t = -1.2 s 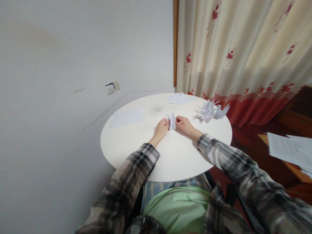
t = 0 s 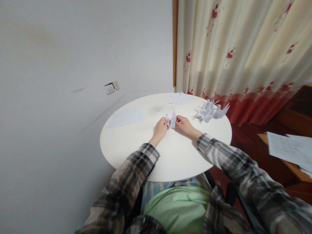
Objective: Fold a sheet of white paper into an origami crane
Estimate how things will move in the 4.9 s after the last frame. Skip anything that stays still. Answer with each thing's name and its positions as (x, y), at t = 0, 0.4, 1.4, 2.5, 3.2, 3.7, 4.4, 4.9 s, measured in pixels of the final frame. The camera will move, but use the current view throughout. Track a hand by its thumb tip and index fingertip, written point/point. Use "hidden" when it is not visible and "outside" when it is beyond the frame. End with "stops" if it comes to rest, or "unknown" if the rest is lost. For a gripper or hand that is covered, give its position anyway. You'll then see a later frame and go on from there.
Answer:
left hand: (168, 120)/(168, 123) (168, 121)/(168, 123) (168, 120)/(168, 121) (171, 122)/(170, 119) (170, 121)/(171, 119) (174, 123)/(171, 118) (171, 123)/(171, 122) (169, 121)/(169, 122)
right hand: (175, 122)/(175, 123) (175, 122)/(175, 123) (174, 122)/(175, 124) (176, 117)/(176, 116) (176, 116)/(177, 117) (177, 116)/(177, 116) (176, 117)/(177, 118) (175, 120)/(176, 121)

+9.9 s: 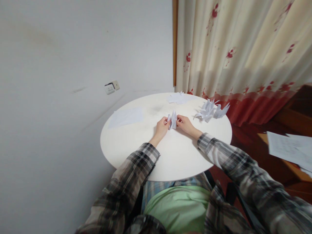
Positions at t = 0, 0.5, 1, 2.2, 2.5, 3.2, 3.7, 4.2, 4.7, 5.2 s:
left hand: (171, 121)/(170, 122) (171, 121)/(171, 122) (171, 121)/(171, 122) (170, 121)/(170, 122) (170, 120)/(170, 122) (170, 121)/(170, 121) (168, 119)/(168, 120) (168, 118)/(168, 120) (168, 116)/(169, 122) (168, 118)/(171, 113)

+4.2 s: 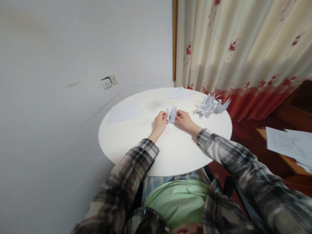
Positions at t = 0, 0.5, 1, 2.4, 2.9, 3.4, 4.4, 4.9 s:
left hand: (167, 114)/(168, 116) (167, 112)/(168, 118) (167, 114)/(170, 108) (165, 115)/(168, 109) (165, 113)/(167, 110) stops

